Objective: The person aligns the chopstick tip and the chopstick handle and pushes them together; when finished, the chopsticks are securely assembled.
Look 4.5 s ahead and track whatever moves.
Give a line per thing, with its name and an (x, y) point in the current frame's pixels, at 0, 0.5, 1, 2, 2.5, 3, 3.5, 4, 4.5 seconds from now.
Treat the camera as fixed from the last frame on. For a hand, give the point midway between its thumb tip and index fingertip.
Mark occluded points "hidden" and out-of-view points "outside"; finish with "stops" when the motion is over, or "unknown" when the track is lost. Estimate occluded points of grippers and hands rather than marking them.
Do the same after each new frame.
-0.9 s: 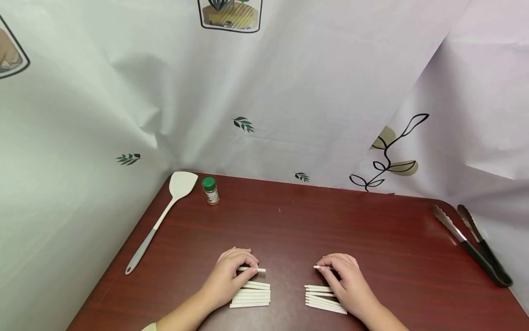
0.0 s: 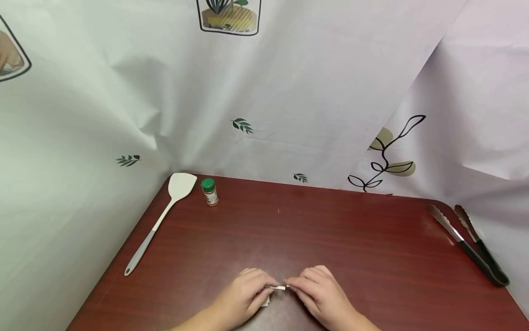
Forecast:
white chopstick handle: (269, 287) (269, 289) (269, 290) (273, 280) (271, 277) (242, 253) (236, 247) (234, 247) (235, 243)
white chopstick tip: (298, 289) (297, 291) (297, 292) (305, 279) (283, 241) (251, 223) (240, 220) stops
left hand: (273, 292) (273, 295) (274, 298) (263, 285) (265, 297) (239, 265) (233, 258) (231, 257) (232, 254)
right hand: (286, 290) (286, 294) (285, 295) (301, 279) (281, 233) (246, 221) (233, 218) (232, 217) (238, 224)

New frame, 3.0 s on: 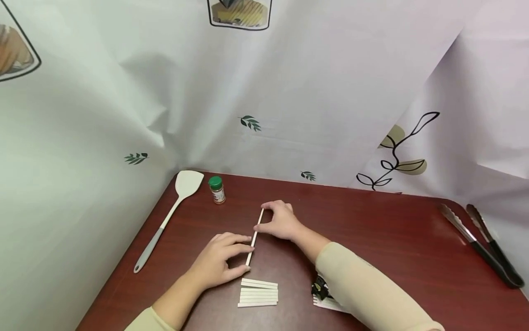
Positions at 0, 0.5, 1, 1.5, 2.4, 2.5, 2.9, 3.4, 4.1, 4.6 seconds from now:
white chopstick handle: (250, 252) (244, 246) stops
white chopstick tip: (260, 222) (248, 219) stops
white chopstick tip: (332, 288) (332, 288) (332, 288) (332, 288) (332, 288) (332, 288) (332, 288) (332, 288) (331, 288) (334, 277)
left hand: (248, 263) (242, 257) (239, 255) (240, 253) (268, 280) (268, 280) (267, 285) stops
right hand: (253, 220) (240, 216) (239, 215) (246, 223) (321, 276) (324, 280) (320, 286) (319, 297) (316, 295) (318, 278)

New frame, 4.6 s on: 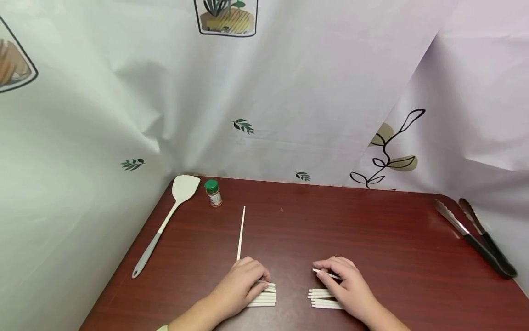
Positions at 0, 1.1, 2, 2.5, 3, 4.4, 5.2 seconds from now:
white chopstick handle: (260, 281) (275, 295) (277, 298) (280, 297) (281, 301) (279, 279) (250, 246)
white chopstick tip: (329, 274) (305, 298) (304, 302) (311, 297) (314, 303) (287, 241) (253, 219)
left hand: (266, 287) (277, 304) (279, 308) (282, 306) (285, 311) (278, 295) (249, 259)
right hand: (313, 275) (293, 304) (293, 307) (296, 305) (296, 309) (283, 240) (247, 218)

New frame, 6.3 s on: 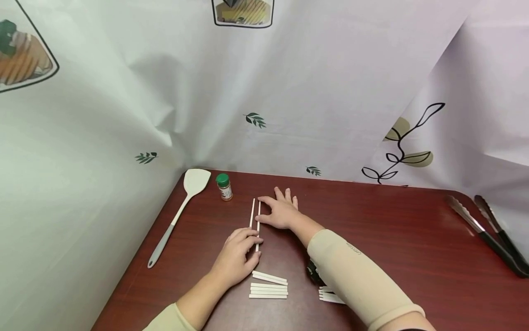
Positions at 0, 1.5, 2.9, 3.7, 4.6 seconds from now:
white chopstick handle: (269, 276) (269, 276) (277, 282) (279, 281) (290, 290)
white chopstick tip: (326, 288) (340, 280) (340, 283) (341, 278) (327, 301)
left hand: (257, 250) (280, 280) (279, 289) (281, 285) (289, 294)
right hand: (253, 208) (315, 255) (322, 288) (322, 281) (308, 303)

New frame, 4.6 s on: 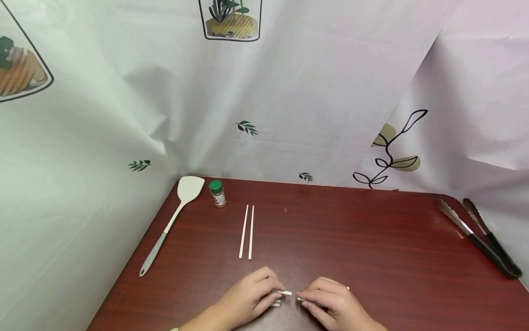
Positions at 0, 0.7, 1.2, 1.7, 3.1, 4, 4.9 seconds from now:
white chopstick handle: (275, 291) (278, 297) (282, 299) (284, 298) (279, 275) (258, 250) (257, 246)
white chopstick tip: (312, 302) (308, 303) (308, 303) (316, 301) (286, 237) (259, 221) (259, 218)
left hand: (280, 299) (282, 304) (286, 306) (286, 303) (276, 286) (255, 262) (254, 257)
right hand: (298, 306) (295, 309) (295, 308) (297, 307) (282, 235) (254, 222) (255, 216)

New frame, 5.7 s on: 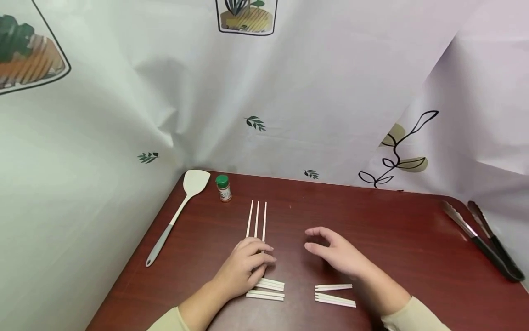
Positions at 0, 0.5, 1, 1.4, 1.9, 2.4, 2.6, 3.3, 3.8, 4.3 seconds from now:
white chopstick tip: (333, 286) (333, 286) (333, 286) (333, 286) (333, 286) (331, 289) (331, 288) (331, 289) (332, 285) (325, 299)
left hand: (268, 266) (280, 283) (281, 287) (280, 286) (279, 289) (279, 290) (279, 291) (278, 291) (279, 282) (285, 291)
right hand: (303, 241) (317, 264) (318, 279) (316, 289) (315, 293) (313, 295) (313, 297) (316, 298) (317, 287) (306, 302)

